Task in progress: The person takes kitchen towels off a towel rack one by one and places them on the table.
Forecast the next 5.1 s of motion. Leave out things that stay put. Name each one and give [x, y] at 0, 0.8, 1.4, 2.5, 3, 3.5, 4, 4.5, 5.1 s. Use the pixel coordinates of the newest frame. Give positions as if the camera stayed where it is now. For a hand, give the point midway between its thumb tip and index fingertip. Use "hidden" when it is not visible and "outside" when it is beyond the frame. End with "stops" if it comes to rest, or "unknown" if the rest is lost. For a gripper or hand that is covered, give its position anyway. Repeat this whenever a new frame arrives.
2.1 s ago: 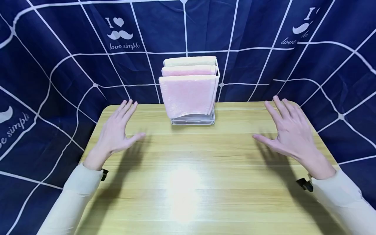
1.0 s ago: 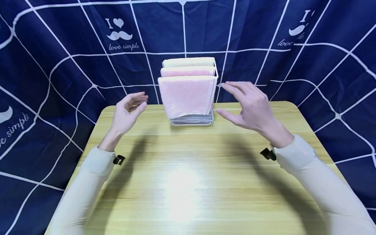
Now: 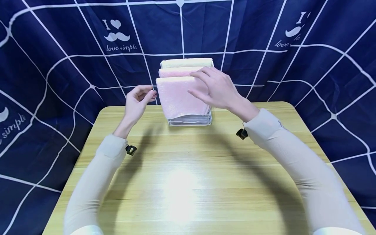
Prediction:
pink towel: [183, 97] [183, 97] [184, 97] [185, 96] [187, 94] [187, 91] [190, 93] [192, 96] [193, 99]
left hand: [157, 90] [163, 86] stops
right hand: [196, 82] [192, 80] [193, 79] [196, 78] [197, 75] [199, 73] [204, 75] [209, 79] [215, 89]

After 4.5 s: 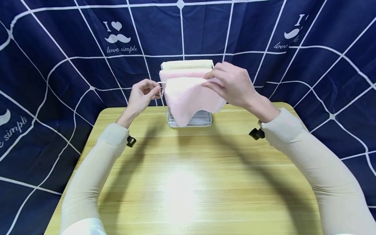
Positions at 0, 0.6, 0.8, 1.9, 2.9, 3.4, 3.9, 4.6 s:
pink towel: [193, 97] [194, 100] [197, 110] [192, 148] [174, 162] [169, 171] [170, 164] [171, 160]
right hand: [210, 80] [216, 90] [215, 95] [207, 136] [186, 151] [180, 159] [178, 150] [178, 141]

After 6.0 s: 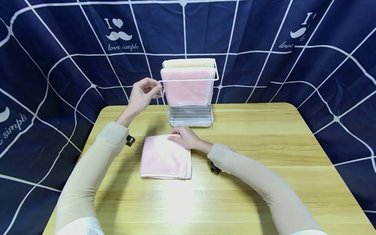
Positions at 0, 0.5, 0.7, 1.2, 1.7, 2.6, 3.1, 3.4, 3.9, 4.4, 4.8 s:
right hand: [173, 138] [176, 137] [180, 136] [188, 134] [190, 131] [198, 108] [198, 89] [197, 80] [197, 70] [197, 67] [196, 66]

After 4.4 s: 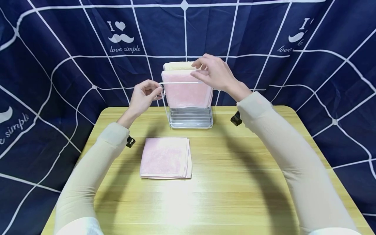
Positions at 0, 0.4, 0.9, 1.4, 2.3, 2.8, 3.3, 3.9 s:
pink towel: [188, 89] [188, 89] [188, 89] [188, 89] [188, 89] [188, 87] [188, 86] [189, 77]
right hand: [198, 69] [196, 69] [194, 70] [193, 74] [194, 72] [195, 70] [195, 66] [201, 58]

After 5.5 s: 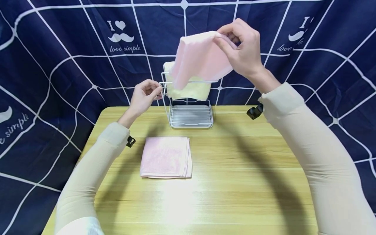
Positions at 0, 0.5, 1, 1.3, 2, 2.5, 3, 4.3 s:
pink towel: [201, 57] [212, 58] [219, 63] [221, 72] [225, 94] [222, 116] [221, 134] [224, 167]
right hand: [223, 33] [232, 30] [241, 31] [243, 40] [244, 68] [239, 96] [235, 119] [233, 158]

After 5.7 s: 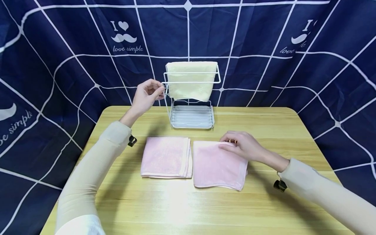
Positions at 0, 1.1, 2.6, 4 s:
right hand: [227, 146] [223, 141] [219, 141] [230, 122]

